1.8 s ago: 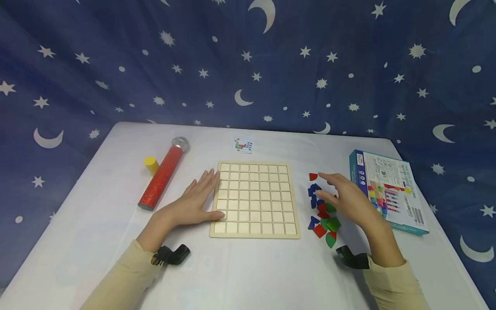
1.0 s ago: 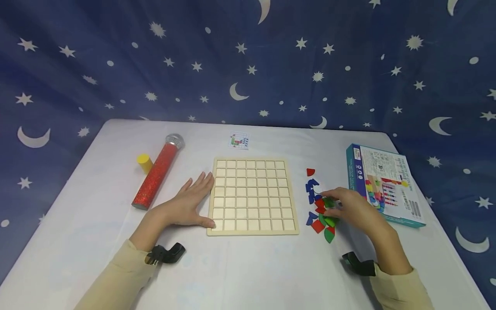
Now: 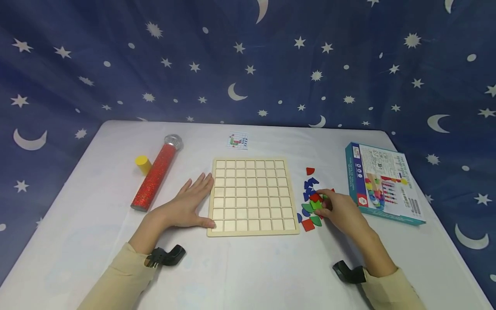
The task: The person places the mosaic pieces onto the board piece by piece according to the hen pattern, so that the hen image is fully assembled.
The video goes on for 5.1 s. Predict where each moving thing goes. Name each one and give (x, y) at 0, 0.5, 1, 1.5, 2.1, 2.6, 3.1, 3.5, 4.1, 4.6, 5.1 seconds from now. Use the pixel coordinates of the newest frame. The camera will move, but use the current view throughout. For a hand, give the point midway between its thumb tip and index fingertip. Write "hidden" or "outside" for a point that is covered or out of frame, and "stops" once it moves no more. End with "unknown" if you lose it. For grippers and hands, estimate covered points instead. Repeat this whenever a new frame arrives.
red triangle mosaic piece: hidden (321, 208) (322, 205) (273, 188) (225, 180) stops
right hand: (314, 203) (315, 203) (318, 206) (272, 190) (227, 181) (222, 181) (220, 182) (222, 182) (222, 182) (238, 169) (301, 164)

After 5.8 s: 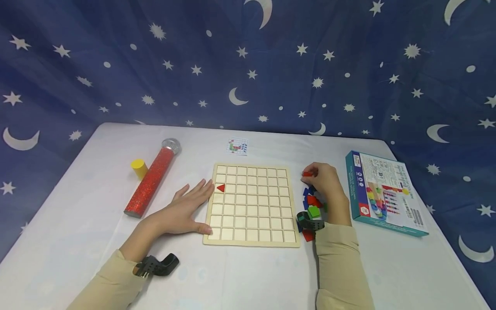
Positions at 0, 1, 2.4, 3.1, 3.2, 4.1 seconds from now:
red quarter-circle mosaic piece: (307, 174) (253, 173) (233, 180) stops
right hand: (302, 176) (251, 173) (233, 178) stops

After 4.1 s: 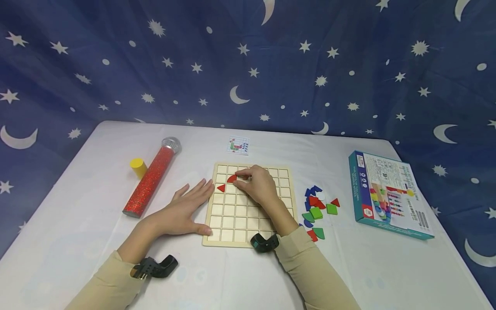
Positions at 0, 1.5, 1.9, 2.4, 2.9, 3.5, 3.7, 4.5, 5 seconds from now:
white eye mosaic tile: hidden hidden hidden (314, 183) (310, 175) (295, 174) (288, 174) (252, 181) (235, 188)
right hand: (233, 179) (310, 184) (308, 182) (309, 185) (306, 176) (292, 173) (286, 173) (249, 180) (233, 187)

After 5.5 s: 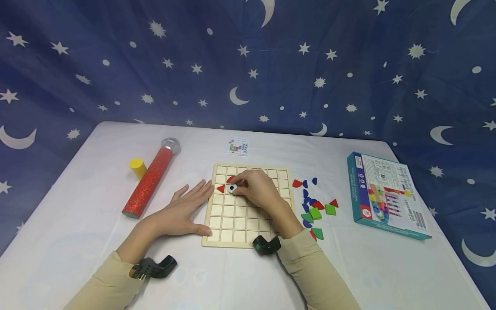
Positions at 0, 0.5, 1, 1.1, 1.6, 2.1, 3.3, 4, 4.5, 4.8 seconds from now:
green square mosaic piece: (315, 214) (315, 214) (315, 214) (315, 214) (315, 214) (315, 214) (308, 204) (309, 200) (308, 196) (306, 194)
right hand: (230, 188) (229, 187) (230, 188) (230, 188) (229, 189) (233, 183) (304, 185) (305, 199) (305, 197) (302, 194)

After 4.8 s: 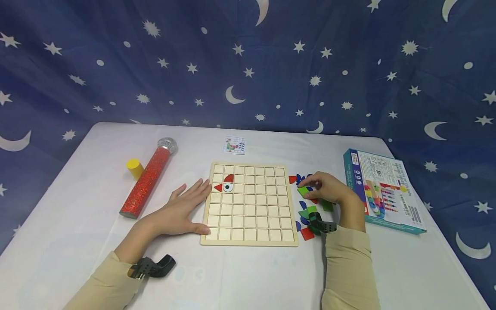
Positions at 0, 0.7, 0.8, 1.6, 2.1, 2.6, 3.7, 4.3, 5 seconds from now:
green square mosaic piece: (303, 191) (306, 190) (306, 190) (261, 178) (233, 189) (227, 196) stops
right hand: (299, 192) (303, 191) (303, 190) (262, 175) (234, 187) (228, 194) (228, 199) (228, 199) (236, 192)

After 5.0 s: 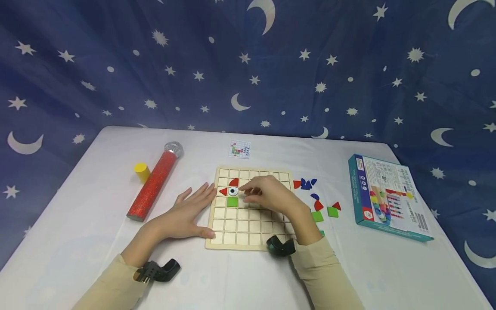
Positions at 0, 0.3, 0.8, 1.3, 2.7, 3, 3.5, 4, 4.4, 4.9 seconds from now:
green square mosaic piece: (332, 212) (332, 212) (332, 211) (332, 211) (322, 206) (321, 201) (277, 188) (252, 191) (239, 203) (233, 209)
right hand: (242, 196) (276, 187) (329, 207) (329, 213) (320, 208) (318, 203) (278, 188) (252, 190) (240, 200) (233, 207)

